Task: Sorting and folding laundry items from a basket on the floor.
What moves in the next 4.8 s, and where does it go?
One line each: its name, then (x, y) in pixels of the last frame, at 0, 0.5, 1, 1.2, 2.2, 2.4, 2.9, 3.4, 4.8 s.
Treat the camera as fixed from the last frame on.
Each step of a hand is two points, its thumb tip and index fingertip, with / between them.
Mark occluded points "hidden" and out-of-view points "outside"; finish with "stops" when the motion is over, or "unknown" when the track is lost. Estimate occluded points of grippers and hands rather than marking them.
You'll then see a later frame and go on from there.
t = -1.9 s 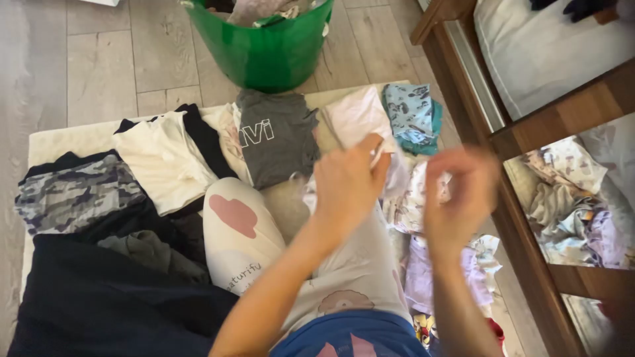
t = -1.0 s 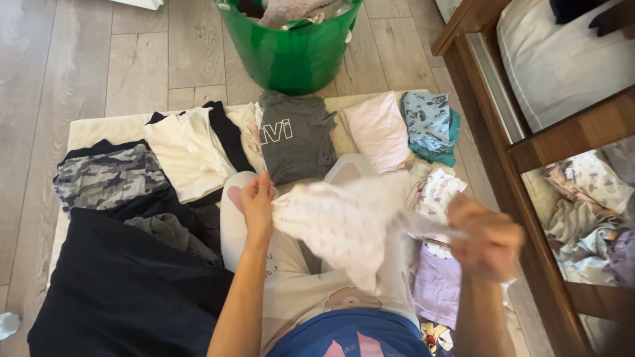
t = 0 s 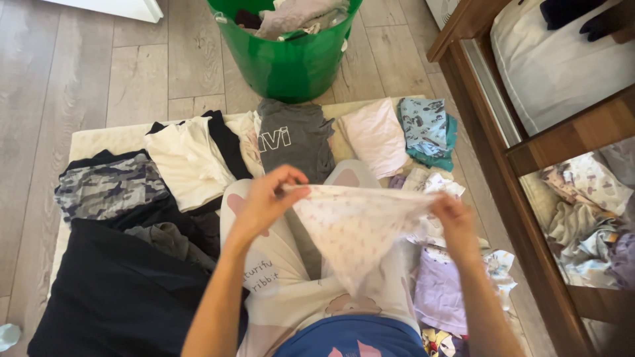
white camisole with pink print: (357, 226) (366, 182) (353, 215) (331, 164) (379, 181) (362, 223) (364, 256) (349, 230) (433, 222)
left hand: (308, 189)/(305, 183) (281, 182)/(280, 185) (204, 190)/(208, 198) (255, 171)/(231, 176) (277, 245)/(279, 232) (278, 295)/(290, 270) (293, 280)/(291, 277) (344, 274)/(338, 234) (456, 205)/(459, 193)
right hand: (430, 207)/(427, 202) (450, 163)/(452, 148) (456, 212)/(470, 213) (446, 157)/(454, 145) (493, 210)/(493, 199) (477, 248)/(455, 238) (450, 255)/(442, 248) (388, 266)/(378, 225) (421, 194)/(422, 187)

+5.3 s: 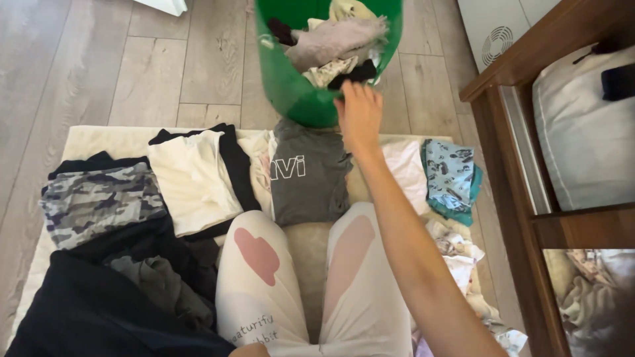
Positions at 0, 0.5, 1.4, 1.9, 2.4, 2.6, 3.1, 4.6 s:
green laundry basket: (327, 55) (377, 78) (382, 70) (392, 49) (382, 6) (373, 4) (384, 151) (384, 151)
white patterned underwear: (332, 71) (332, 71) (357, 152) (321, 140) (380, 4) (427, 73) outside outside
white patterned underwear: hidden hidden hidden hidden (335, 54) (340, 101) (331, 333) outside
right hand: (337, 102)/(343, 89) (346, 182)/(342, 171) (354, 192)/(351, 181) (356, 196)/(351, 183) (369, 120)/(363, 99) (379, 111)/(376, 96) (485, 295)/(479, 287) outside

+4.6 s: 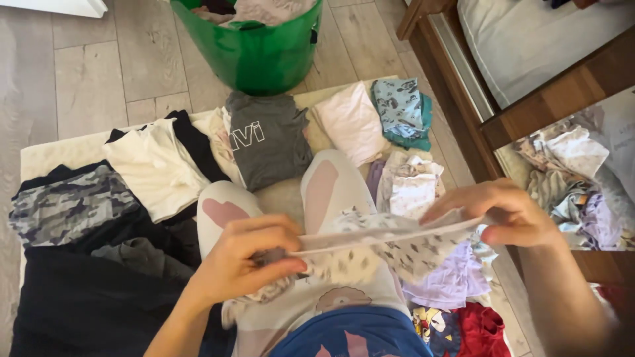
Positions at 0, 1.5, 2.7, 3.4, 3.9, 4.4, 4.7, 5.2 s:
white patterned underwear: (392, 250) (414, 202) stops
white patterned underwear: (260, 294) (353, 186) (341, 197) (330, 260) (342, 223) (325, 173) (357, 249) (392, 211)
left hand: (302, 261)/(290, 243) (358, 199)/(364, 178) (300, 238)/(288, 230) (315, 232)/(324, 229) (286, 257)/(288, 256) (273, 232)/(273, 221) (270, 259)/(259, 255) (347, 229)/(345, 221)
right hand: (468, 235)/(461, 222) (402, 181)/(387, 189) (403, 188)/(399, 174) (332, 237)/(323, 218) (405, 197)/(403, 205) (398, 182)/(398, 177) (428, 234)/(429, 220) (414, 198)/(431, 176)

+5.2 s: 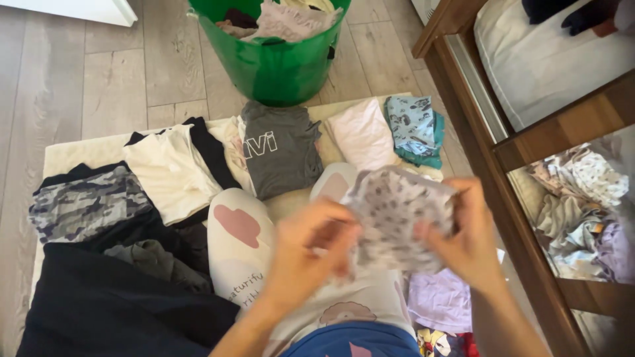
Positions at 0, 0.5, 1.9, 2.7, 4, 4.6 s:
green laundry basket: (271, 50) (271, 50) (285, 28) (292, 44) (291, 75) (291, 75)
white patterned underwear: (399, 218) (446, 224) (426, 217) stops
dark purple underwear: (239, 18) (239, 18) (239, 18) outside (344, 159) (323, 237)
left hand: (354, 234)/(352, 225) (381, 228)/(398, 206) (304, 132)/(302, 118) (309, 160)/(313, 140) (348, 165)/(349, 138) (341, 196)/(334, 193)
right hand: (421, 207)/(439, 186) (472, 199)/(481, 169) (322, 94)/(316, 81) (285, 19)/outside (366, 157)/(360, 149) (369, 187)/(364, 177)

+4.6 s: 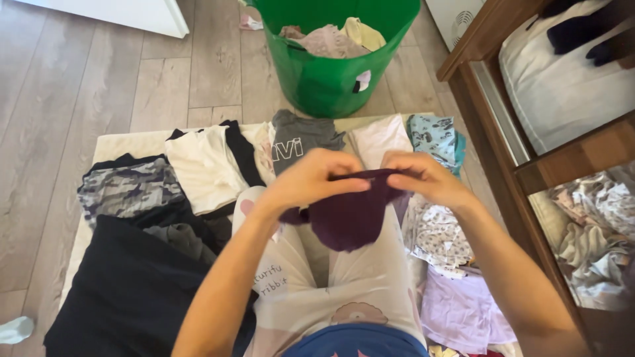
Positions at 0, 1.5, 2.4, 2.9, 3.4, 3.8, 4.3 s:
dark purple underwear: (349, 210) (369, 178) (368, 252) (363, 255) (358, 236) (346, 234) (316, 183)
left hand: (364, 190)/(357, 188) (305, 188)/(299, 178) (310, 236)/(311, 229) (355, 250)/(339, 233) (349, 235)/(327, 216) (336, 226)/(325, 209) (314, 191)/(305, 180)
right hand: (390, 188)/(385, 181) (462, 166)/(469, 154) (429, 236)/(433, 219) (372, 254)/(402, 246) (386, 232)/(371, 231) (373, 220)/(362, 216) (331, 173)/(331, 177)

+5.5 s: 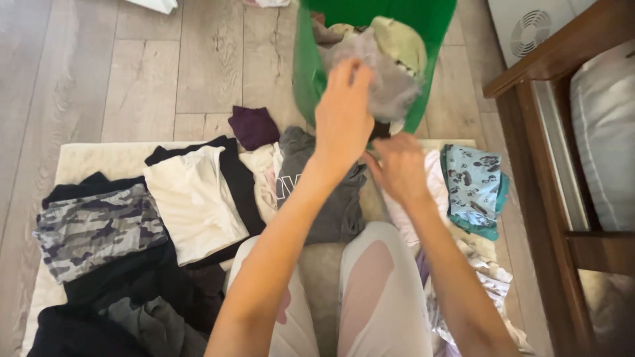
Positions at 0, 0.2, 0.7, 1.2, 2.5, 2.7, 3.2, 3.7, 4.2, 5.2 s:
green laundry basket: (369, 60) (367, 66) (344, 77) (405, 49) (413, 143) (413, 143) (413, 143) (413, 143) (404, 75) (441, 103)
pink shorts: hidden (316, 9) (301, 56) hidden outside outside outside outside stops
left hand: (360, 97)/(373, 74) (386, 89)/(379, 76) (284, 44)/(260, 56) unknown
right hand: (362, 155)/(377, 147) (363, 191)/(360, 184) (380, 209)/(375, 192) (392, 126)/(396, 119) outside/(614, 310) outside outside (531, 343)/(536, 326) (400, 136)/(411, 113) (398, 164)/(391, 154)

